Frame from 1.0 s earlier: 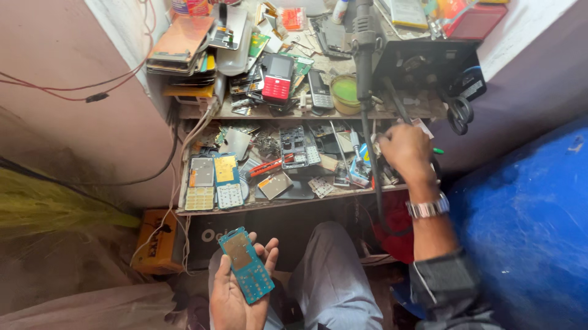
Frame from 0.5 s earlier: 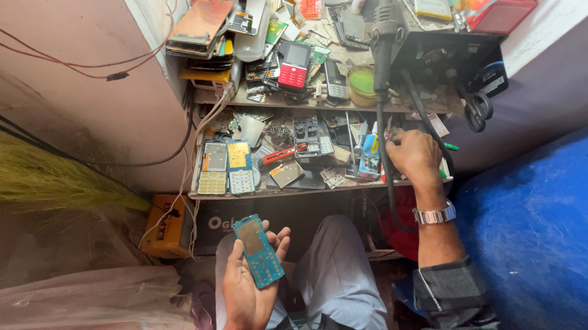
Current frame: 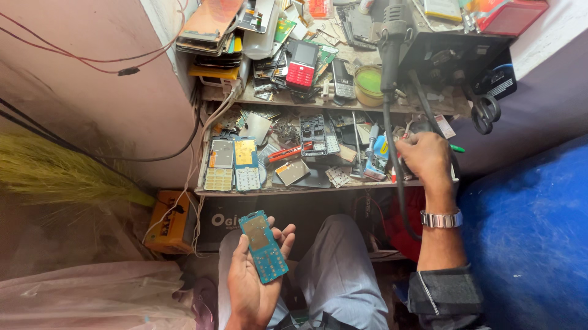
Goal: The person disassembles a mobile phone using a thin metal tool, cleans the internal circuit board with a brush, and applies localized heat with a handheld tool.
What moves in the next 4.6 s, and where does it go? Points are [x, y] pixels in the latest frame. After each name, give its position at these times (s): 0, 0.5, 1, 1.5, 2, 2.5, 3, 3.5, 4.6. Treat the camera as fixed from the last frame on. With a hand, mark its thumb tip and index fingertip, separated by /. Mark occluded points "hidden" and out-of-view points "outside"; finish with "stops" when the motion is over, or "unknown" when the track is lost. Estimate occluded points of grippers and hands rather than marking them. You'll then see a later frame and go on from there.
teal phone circuit board: [264, 247] [262, 246] [268, 241] [262, 239] [257, 238] [252, 238] [251, 243] [256, 242] [282, 254]
white toothbrush: hidden hidden [445, 101] [293, 269] [271, 275] [277, 278] [289, 258] [295, 255] [298, 280]
left hand: [241, 235]/[269, 220] [241, 236]/[268, 221] [246, 231]/[274, 217] [242, 232]/[269, 213] [234, 235]/[260, 214] [224, 239]/[250, 213] [222, 241]/[252, 217] [234, 232]/[266, 214] [261, 239]/[295, 229]
right hand: [397, 142]/[404, 144] [387, 139]/[406, 147] [428, 119]/[434, 122] [306, 282]/[297, 264] [299, 284]/[281, 267] [301, 289]/[284, 270] [300, 284]/[284, 266] [310, 278]/[294, 261] [326, 279]/[305, 267]

